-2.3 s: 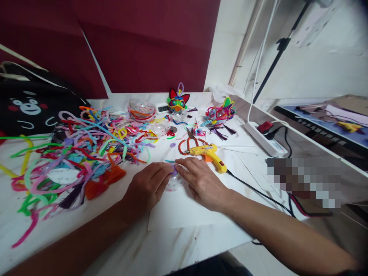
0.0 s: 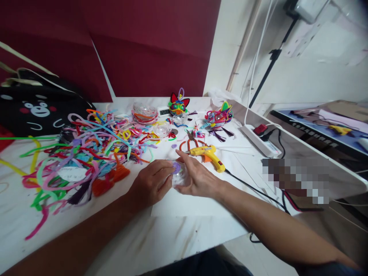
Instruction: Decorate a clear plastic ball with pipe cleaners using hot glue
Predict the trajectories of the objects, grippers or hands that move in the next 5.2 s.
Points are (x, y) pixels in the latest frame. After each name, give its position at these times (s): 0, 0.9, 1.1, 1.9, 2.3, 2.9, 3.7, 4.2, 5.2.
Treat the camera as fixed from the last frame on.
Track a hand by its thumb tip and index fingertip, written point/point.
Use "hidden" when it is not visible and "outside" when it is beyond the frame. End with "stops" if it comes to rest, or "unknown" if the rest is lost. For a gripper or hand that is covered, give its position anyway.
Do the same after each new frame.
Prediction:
right hand: (176, 189)/(176, 150) (176, 190)/(176, 156) (178, 190)/(176, 155) (214, 155)/(214, 154) (210, 162)/(216, 160) (210, 157)/(216, 155) (212, 166)/(210, 155) (208, 164)/(208, 161) (207, 164)/(207, 163)

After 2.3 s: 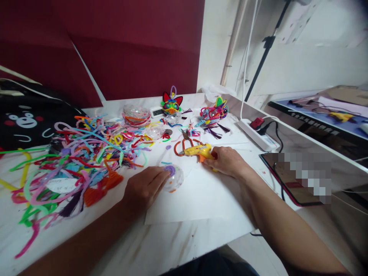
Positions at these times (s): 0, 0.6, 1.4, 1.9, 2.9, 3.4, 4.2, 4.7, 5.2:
yellow hot glue gun: (202, 151) (202, 147) (205, 153) (201, 157) (200, 158) (201, 158) (202, 159) (203, 158) (212, 149)
left hand: (166, 177)/(170, 173) (166, 175)/(170, 172) (165, 175)/(170, 170) (167, 175)/(171, 170) (167, 175)/(172, 169) (167, 175)/(172, 170) (167, 175)/(172, 170) (167, 176)/(174, 169) (165, 177)/(177, 171)
right hand: (206, 161)/(212, 159) (203, 158)/(210, 155) (205, 168)/(204, 155) (201, 166)/(201, 162) (200, 166)/(201, 164) (201, 167)/(203, 166) (203, 168)/(204, 167) (204, 170)/(204, 167) (211, 157)/(211, 156)

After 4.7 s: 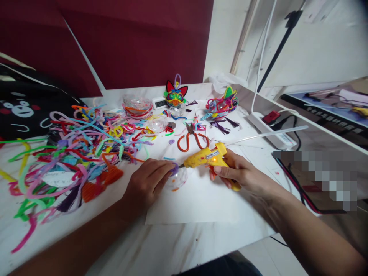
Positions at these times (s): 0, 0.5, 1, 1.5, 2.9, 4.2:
yellow hot glue gun: (212, 156) (222, 145) (205, 136) (196, 141) (199, 143) (199, 143)
right hand: (211, 169)/(211, 166) (220, 155)/(219, 154) (202, 143)/(205, 142) (206, 147)/(203, 145) (183, 177)/(171, 166) (180, 178)/(171, 167)

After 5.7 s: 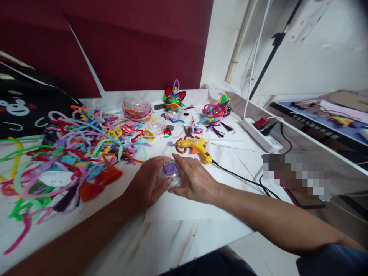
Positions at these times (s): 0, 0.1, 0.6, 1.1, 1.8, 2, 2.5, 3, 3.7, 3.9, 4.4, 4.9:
yellow hot glue gun: (196, 146) (196, 146) (196, 146) (196, 146) (196, 146) (194, 144) (195, 145) (198, 135) (205, 144) (208, 145) (206, 150) (204, 151)
left hand: (168, 179)/(170, 161) (169, 181)/(170, 161) (169, 182)/(171, 160) (170, 181)/(169, 158) (171, 179)/(168, 157) (171, 180)/(169, 158) (172, 179)/(169, 157) (171, 179)/(166, 157) (168, 175)/(167, 158) (164, 172)/(169, 160) stops
right hand: (170, 192)/(172, 155) (170, 190)/(173, 154) (178, 187)/(172, 150) (175, 188)/(173, 150) (185, 174)/(177, 149) (201, 152)/(198, 147) (200, 154)/(204, 153) (199, 142)/(205, 146) (204, 161)/(208, 150) (204, 159)/(207, 148) (204, 166)/(206, 150) (202, 169)/(204, 152)

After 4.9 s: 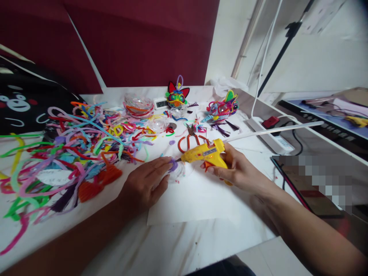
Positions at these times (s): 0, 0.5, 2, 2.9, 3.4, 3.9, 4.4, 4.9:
left hand: (166, 176)/(174, 166) (166, 177)/(174, 166) (169, 179)/(177, 167) (171, 180)/(179, 168) (172, 182)/(179, 168) (170, 182)/(177, 169) (168, 183)/(177, 169) (165, 180)/(177, 170)
right hand: (207, 172)/(209, 153) (207, 171)/(209, 154) (208, 171)/(210, 157) (206, 154)/(210, 147) (203, 168)/(184, 160) (185, 175)/(172, 166) (184, 178)/(172, 166) (186, 180)/(172, 165)

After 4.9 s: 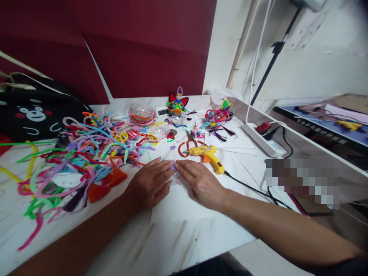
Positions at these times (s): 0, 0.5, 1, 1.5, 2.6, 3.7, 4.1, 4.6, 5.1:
left hand: (167, 181)/(177, 171) (167, 182)/(175, 174) (169, 182)/(175, 173) (169, 183)/(177, 173) (177, 188)/(185, 166) (170, 183)/(172, 158) (174, 179)/(171, 154) (173, 184)/(169, 155) (176, 185)/(170, 159)
right hand: (186, 181)/(173, 167) (185, 183)/(171, 167) (184, 183)/(173, 168) (187, 183)/(175, 167) (196, 177)/(181, 162) (197, 169)/(194, 173) (197, 169)/(194, 173) (200, 165)/(198, 168) (209, 158)/(213, 154)

